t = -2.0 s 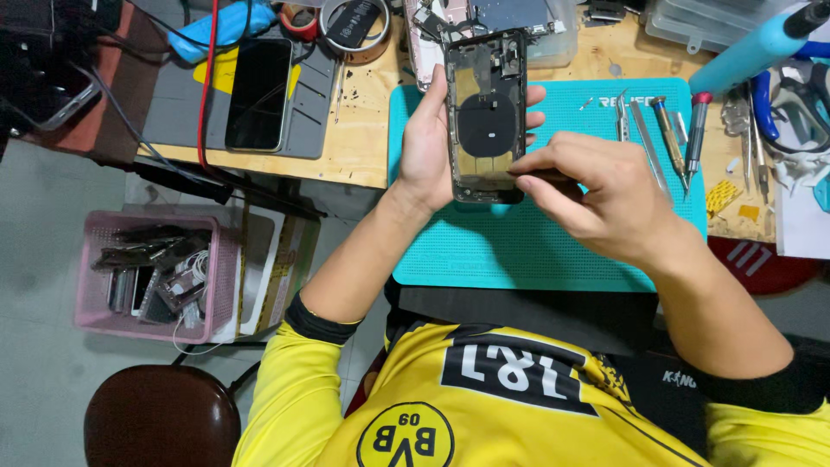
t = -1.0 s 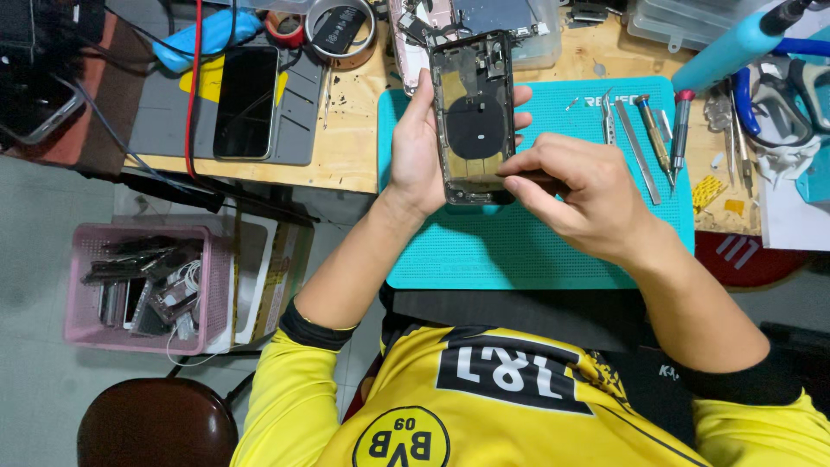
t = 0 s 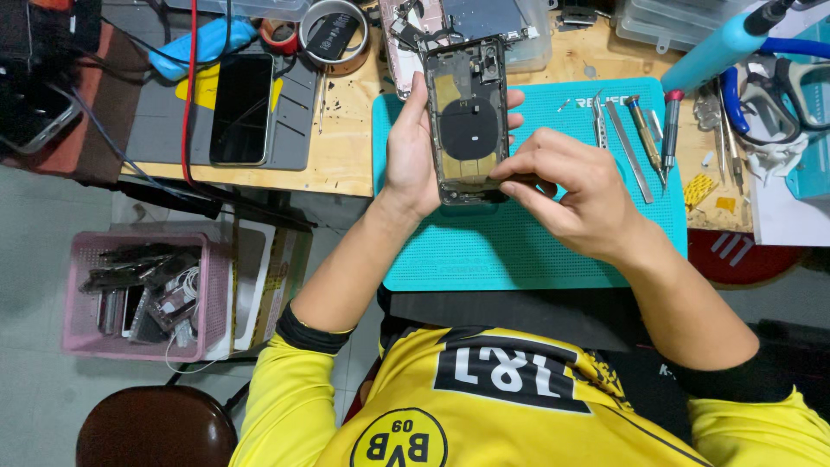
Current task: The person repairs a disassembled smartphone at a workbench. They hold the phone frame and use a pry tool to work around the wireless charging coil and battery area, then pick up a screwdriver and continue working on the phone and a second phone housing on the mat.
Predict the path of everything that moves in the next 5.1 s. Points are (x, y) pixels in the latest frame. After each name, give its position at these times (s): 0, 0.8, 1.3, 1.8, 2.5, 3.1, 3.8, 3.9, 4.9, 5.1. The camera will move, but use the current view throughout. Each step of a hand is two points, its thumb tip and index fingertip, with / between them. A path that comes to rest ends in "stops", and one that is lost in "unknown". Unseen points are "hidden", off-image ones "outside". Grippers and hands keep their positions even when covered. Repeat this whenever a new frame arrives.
black phone housing with charging coil: (468, 125) (478, 112) (482, 115) (486, 110) (485, 107) (484, 106) (476, 105) (478, 106) (464, 121) (463, 123)
bronze precision screwdriver: (521, 179) (540, 159) (548, 156) (558, 154) (563, 149) (558, 147) (548, 147) (542, 144) (617, 79) (596, 78)
left hand: (413, 74)/(490, 70) (423, 67)/(506, 70) (423, 70)/(508, 71) (428, 67)/(512, 61) (426, 62)/(510, 52) (424, 63)/(508, 53) (419, 66)/(501, 59) (421, 69)/(502, 65) (408, 84)/(479, 71) (405, 84)/(479, 71)
right hand: (507, 186)/(501, 172) (514, 171)/(513, 158) (518, 165)/(521, 155) (525, 165)/(529, 153) (527, 151)/(536, 159) (526, 157)/(533, 152) (522, 161)/(516, 147) (518, 160)/(512, 141) (591, 83)/(582, 91) (570, 87)/(566, 99)

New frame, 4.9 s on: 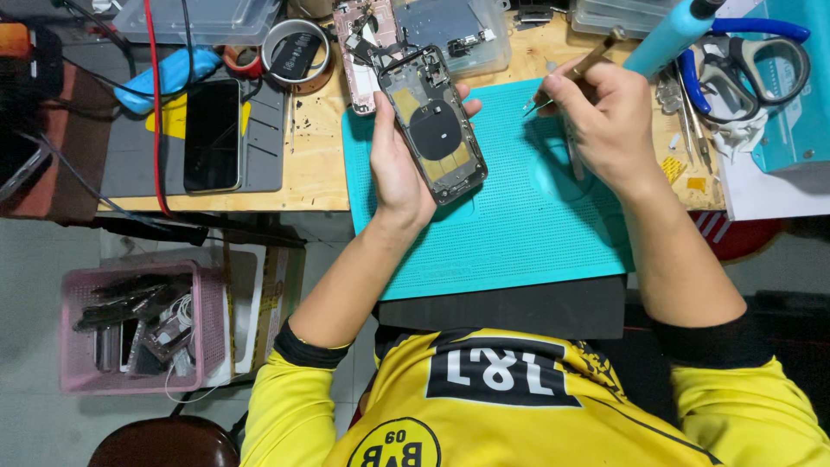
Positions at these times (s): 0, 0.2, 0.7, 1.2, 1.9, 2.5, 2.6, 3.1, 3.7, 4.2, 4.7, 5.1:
black phone housing with charging coil: (433, 126) (432, 128) (426, 122) (437, 113) (432, 123) (428, 126) (429, 126) (436, 117) (445, 108) (451, 108) (449, 115) (449, 118)
bronze precision screwdriver: (577, 70) (557, 72) (541, 64) (474, 162) (484, 158) (531, 101) (531, 102) (519, 140) (555, 125) (559, 125) (553, 138) (552, 141)
left hand: (373, 95)/(442, 75) (371, 96)/(442, 76) (365, 90)/(439, 74) (380, 85)/(448, 68) (381, 98)/(440, 79) (366, 92)/(438, 72) (366, 93)/(441, 71) (369, 92)/(450, 69) (408, 123)/(436, 122) (433, 145)/(448, 107) (434, 154)/(448, 110) (431, 159)/(445, 114)
right hand: (552, 76)/(545, 85) (534, 82)/(532, 94) (524, 76)/(524, 87) (466, 176)/(462, 159) (478, 167)/(481, 155) (531, 118)/(532, 104) (532, 118)/(531, 103) (493, 162)/(528, 168) (519, 162)/(519, 139) (524, 167)/(525, 139) (520, 182)/(522, 155) (520, 182)/(522, 156)

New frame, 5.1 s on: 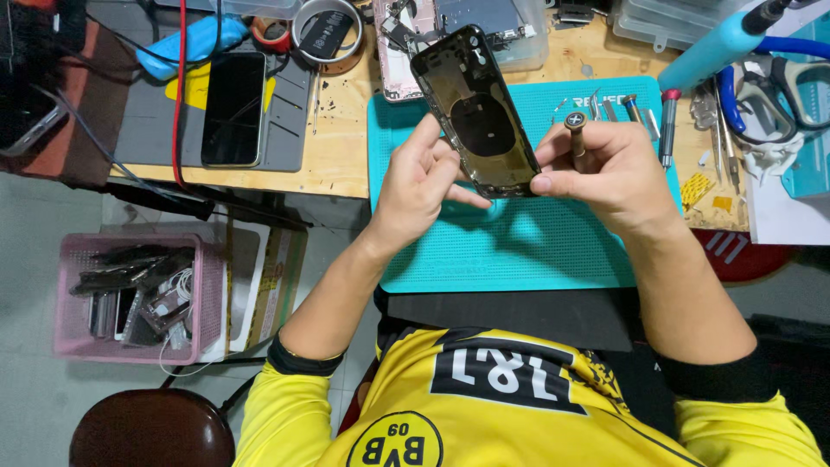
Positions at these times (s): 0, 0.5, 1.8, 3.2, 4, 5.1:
black phone housing with charging coil: (476, 113) (481, 114) (478, 153) (493, 140) (488, 131) (499, 139)
bronze precision screwdriver: (578, 147) (577, 144) (572, 143) (537, 136) (555, 118) (577, 95)
left hand: (454, 153)/(472, 109) (457, 159)/(474, 124) (435, 107)/(503, 114) (464, 89)/(523, 110) (460, 92)/(510, 95) (478, 98)/(522, 106)
right hand: (541, 185)/(546, 159) (540, 178)/(547, 159) (587, 151)/(589, 139) (538, 142)/(534, 124) (561, 120)/(556, 122) (588, 97)/(574, 108)

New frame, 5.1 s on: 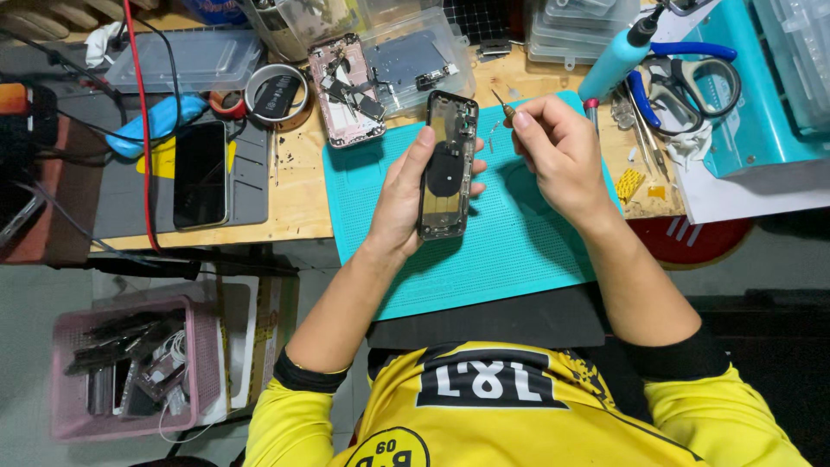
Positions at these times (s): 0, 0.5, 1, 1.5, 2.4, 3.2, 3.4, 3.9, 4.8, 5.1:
black phone housing with charging coil: (447, 165) (456, 168) (462, 170) (436, 127) (459, 148) (539, 108) (540, 107) (540, 117) stops
bronze precision screwdriver: (511, 115) (524, 125) (533, 125) (562, 121) (597, 111) (586, 87) (584, 85) (583, 81) (414, 72) (423, 58)
black flex cable assembly: (342, 86) (342, 86) (342, 86) (342, 86) (342, 86) (342, 86) (342, 86) (342, 86) (371, 62) (396, 53)
left hand: (420, 131)/(464, 132) (424, 136)/(473, 139) (434, 148)/(453, 135) (388, 104)/(403, 81) (416, 118)/(434, 99) (456, 123)/(460, 95) (395, 148)/(417, 127) (331, 126)/(364, 122) (361, 128)/(367, 107) (356, 135)/(356, 111)
right hand: (520, 116)/(512, 127) (500, 135)/(501, 122) (508, 134)/(512, 135) (528, 136)/(555, 132) (573, 113)/(585, 115) (566, 97)/(581, 96) (564, 93)/(586, 99) (574, 90)/(586, 84) (400, 87)/(420, 78) (412, 70)/(433, 59)

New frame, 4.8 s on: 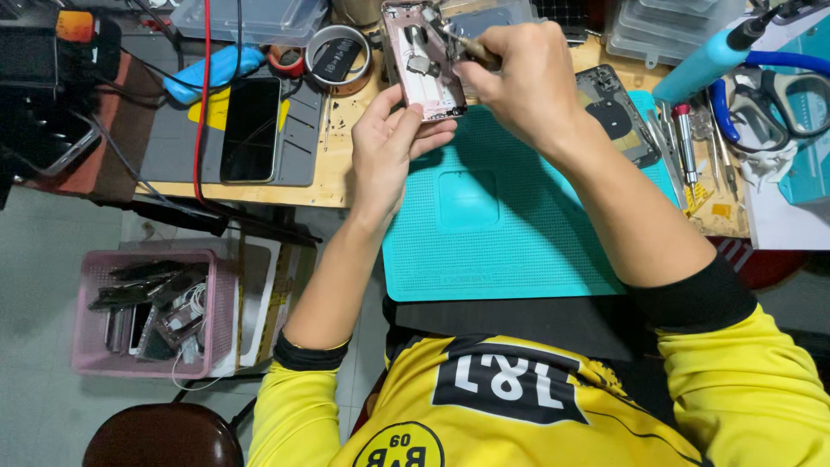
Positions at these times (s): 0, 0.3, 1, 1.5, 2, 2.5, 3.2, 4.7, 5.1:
bronze precision screwdriver: (479, 52) (490, 39) (441, 56) (438, 74) (489, 36) (531, 113) (559, 121) (553, 140) (567, 128)
rose-gold phone housing: (424, 61) (417, 65) (421, 74) (414, 71) (405, 63) (468, 98) (497, 105) (489, 148) (464, 127)
black flex cable assembly: (441, 35) (466, 28) hidden hidden hidden hidden (477, 33) stops
small black speaker module: (420, 64) (420, 64) (428, 76) (432, 83) (451, 39) (453, 41) stops
left hand: (415, 104)/(423, 84) (409, 110)/(412, 86) (416, 120)/(410, 90) (412, 117)/(404, 85) (403, 125)/(394, 98) (466, 114)/(462, 91) (482, 122)/(483, 100) (497, 180)/(510, 109) (484, 166)/(465, 88)
right hand: (462, 67)/(483, 59) (475, 51)/(499, 42) (431, 73)/(448, 59) (437, 95)/(428, 66) (462, 52)/(472, 51) (507, 128)/(516, 124) (528, 128)/(551, 139) (524, 148)/(531, 157) (531, 143)/(538, 121)

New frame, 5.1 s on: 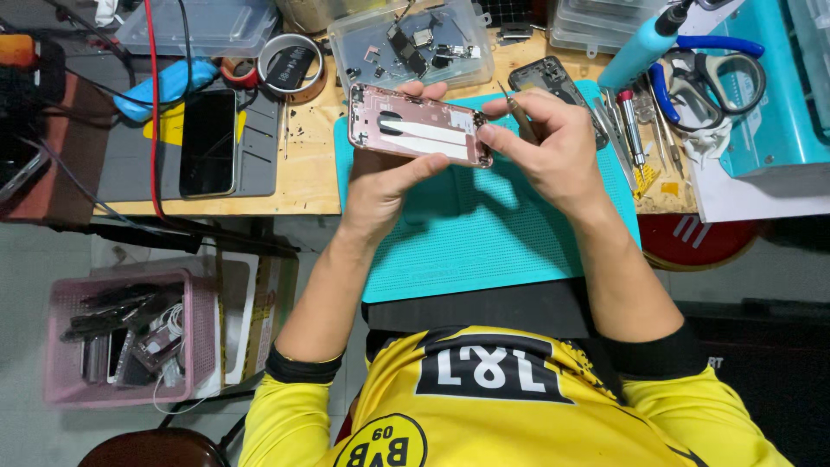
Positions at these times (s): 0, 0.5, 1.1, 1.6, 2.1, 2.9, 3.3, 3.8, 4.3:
bronze precision screwdriver: (521, 121) (492, 154) (503, 154) (538, 116) (516, 124) (513, 121) (520, 54) (491, 37) (494, 23)
rose-gold phone housing: (420, 126) (415, 130) (422, 132) (453, 136) (445, 161) (449, 175) stops
small black speaker module: (405, 48) (405, 48) (405, 48) (405, 48) (405, 48) (405, 48) (405, 48) (411, 68) (373, 28)
left hand: (444, 163)/(419, 87) (453, 161)/(413, 86) (454, 164)/(418, 85) (452, 161)/(444, 119) (406, 152)/(397, 124) (419, 148)/(417, 143) (437, 93)/(423, 69) (429, 74)/(416, 59) (356, 35)/(350, 30)
right hand: (488, 137)/(494, 115) (478, 172)/(459, 124) (480, 168)/(474, 135) (497, 132)/(506, 124) (482, 148)/(502, 144) (495, 125)/(512, 135) (510, 62)/(527, 73) (482, 47)/(491, 37) (486, 44)/(493, 24)

